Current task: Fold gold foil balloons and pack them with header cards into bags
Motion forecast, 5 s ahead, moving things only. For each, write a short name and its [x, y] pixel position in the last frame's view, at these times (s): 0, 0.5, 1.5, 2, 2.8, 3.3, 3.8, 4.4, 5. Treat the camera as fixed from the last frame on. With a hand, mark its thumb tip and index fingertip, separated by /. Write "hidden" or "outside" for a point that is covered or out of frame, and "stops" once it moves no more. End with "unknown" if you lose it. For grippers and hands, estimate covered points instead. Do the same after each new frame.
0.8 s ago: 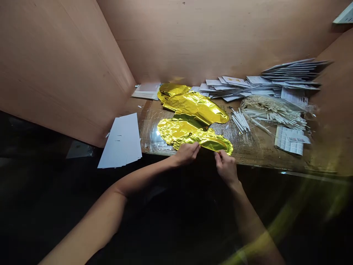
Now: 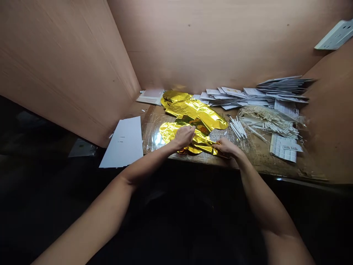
gold foil balloon: [201, 144] [202, 171] [195, 178] [187, 169] [173, 158] [193, 179] hidden hidden hidden
white header card: hidden hidden hidden [126, 143] [170, 139] [187, 166] [197, 168] [189, 148] [193, 157]
left hand: [196, 135]/[194, 137] [203, 165]/[203, 168] [191, 168]/[194, 169] [132, 142]/[121, 134] [171, 148]/[167, 143] [185, 151]/[190, 155] [199, 153]/[193, 153] [187, 141]/[188, 139] [179, 142]/[174, 139]
right hand: [213, 145]/[220, 149] [204, 169]/[204, 167] [204, 173]/[203, 174] [190, 165]/[193, 169] [178, 152]/[181, 155] [192, 163]/[192, 165] [202, 156]/[198, 156] [221, 138]/[223, 145] [197, 154]/[195, 153]

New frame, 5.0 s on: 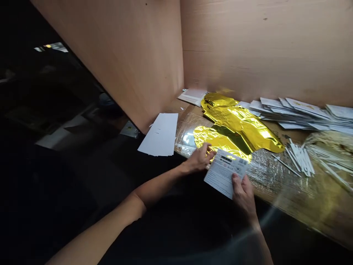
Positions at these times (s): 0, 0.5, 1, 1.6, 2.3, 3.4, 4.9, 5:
white header card: [226, 173] [222, 177] [228, 176] [229, 198] [231, 181] [262, 190] [263, 176] [262, 179]
clear plastic bag: hidden [182, 121] [221, 164] [227, 171] [231, 163] [262, 188] [263, 176] [262, 180]
left hand: [214, 150]/[208, 145] [187, 133]/[181, 135] [218, 164]/[214, 162] [228, 165]/[227, 170] [233, 163]/[230, 162] [253, 201]/[261, 191] [245, 184]/[253, 187] [247, 188]/[251, 189]
right hand: [234, 172]/[230, 169] [231, 176]/[226, 169] [240, 174]/[234, 170] [237, 191]/[231, 191] [237, 196]/[234, 196] [263, 201]/[255, 212] [276, 220]/[282, 212] [263, 203]/[261, 202]

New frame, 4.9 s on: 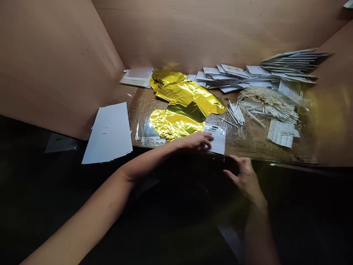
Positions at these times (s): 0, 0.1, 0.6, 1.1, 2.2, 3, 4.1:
gold foil balloon: hidden hidden [191, 98] [194, 104] [214, 99] [219, 132] [214, 139]
left hand: [205, 150]/[210, 150] [206, 153]/[209, 152] [203, 146]/[207, 146] [183, 109]/[185, 109] [223, 77]/[225, 61] [201, 146]/[203, 147] unknown
right hand: [228, 167]/[231, 159] [219, 159]/[218, 158] [227, 143]/[231, 144] [206, 109]/[211, 116] [228, 84]/[234, 83] [217, 151]/[211, 153] [218, 149]/[218, 148]

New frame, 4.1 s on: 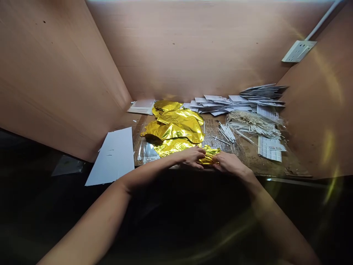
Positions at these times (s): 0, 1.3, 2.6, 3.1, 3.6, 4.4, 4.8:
gold foil balloon: [208, 156] [199, 185] hidden [156, 169] hidden hidden hidden
white header card: hidden hidden [117, 157] [147, 148] [201, 186] [184, 162] [184, 163]
white straw: hidden hidden hidden hidden hidden [217, 141] [197, 155]
right hand: [214, 166]/[214, 165] [203, 178]/[203, 177] unknown

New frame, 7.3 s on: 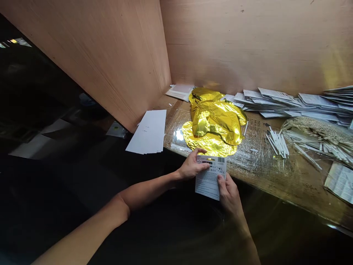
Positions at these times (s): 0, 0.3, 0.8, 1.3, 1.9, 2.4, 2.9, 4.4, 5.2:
white header card: [210, 177] [207, 183] [210, 183] [225, 178] [230, 172] [235, 175] [238, 176] [242, 170] [248, 157]
clear plastic bag: [209, 156] [210, 162] [213, 163] [224, 162] [228, 161] [234, 166] [238, 171] [242, 170] [247, 158]
left hand: [212, 165]/[206, 154] [213, 169]/[206, 155] [217, 166]/[212, 161] [227, 162]/[223, 160] [235, 170]/[233, 165] [239, 161]/[238, 161] [244, 168]/[240, 165] [233, 185]/[246, 182] [242, 162]/[241, 164]
right hand: [219, 173]/[214, 173] [221, 173]/[218, 170] [223, 172]/[221, 179] [222, 181]/[222, 178] [231, 174]/[232, 171] [242, 179]/[242, 174] [248, 184]/[242, 180] [241, 185]/[232, 192] [240, 174]/[234, 172]

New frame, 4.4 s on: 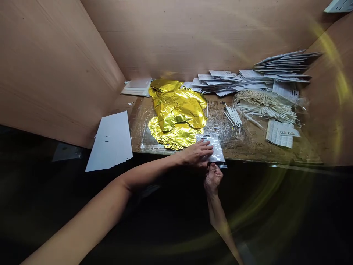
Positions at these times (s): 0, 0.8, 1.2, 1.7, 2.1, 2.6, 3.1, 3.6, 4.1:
white header card: [211, 149] [213, 136] [210, 141] [212, 142] hidden hidden hidden hidden hidden
clear plastic bag: [211, 149] [213, 137] [210, 141] [212, 142] hidden hidden hidden hidden hidden
gold foil balloon: [181, 108] [181, 108] [181, 108] [181, 108] [181, 108] [178, 108] [178, 119] [193, 113] [197, 123]
left hand: [207, 165]/[215, 158] [210, 142]/[210, 144] [205, 147]/[208, 149] [208, 154]/[210, 153] [201, 153]/[206, 153] [167, 118]/[160, 112] [157, 120]/[157, 119] [164, 109]/[164, 107] [184, 124]/[181, 123]
right hand: [213, 163]/[208, 171] [210, 153]/[205, 153] [236, 163]/[231, 158] [217, 150]/[222, 154] unknown

